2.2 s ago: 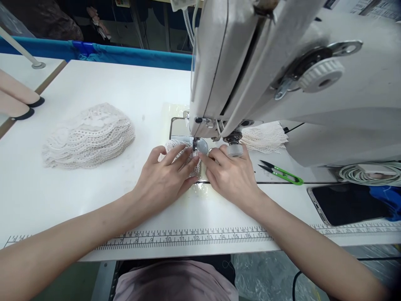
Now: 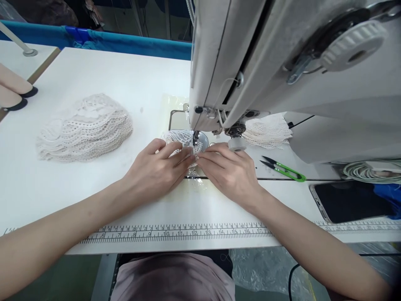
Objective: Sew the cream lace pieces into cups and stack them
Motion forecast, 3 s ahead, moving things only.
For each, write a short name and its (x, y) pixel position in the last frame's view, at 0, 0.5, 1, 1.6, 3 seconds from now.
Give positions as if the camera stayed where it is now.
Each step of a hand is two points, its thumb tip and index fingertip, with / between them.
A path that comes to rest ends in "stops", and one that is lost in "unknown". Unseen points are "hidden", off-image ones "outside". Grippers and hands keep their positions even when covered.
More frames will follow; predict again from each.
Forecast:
cream lace cup piece: (183, 145) (183, 141) (181, 138) (181, 133) (182, 169)
left hand: (188, 163)/(196, 158) (188, 156)/(195, 151) (191, 165)/(195, 157) (189, 161)/(196, 154) (177, 152)/(189, 148)
right hand: (205, 159)/(200, 163) (206, 153)/(200, 156) (200, 163)/(196, 157) (199, 159)/(195, 153) (199, 169)/(192, 166)

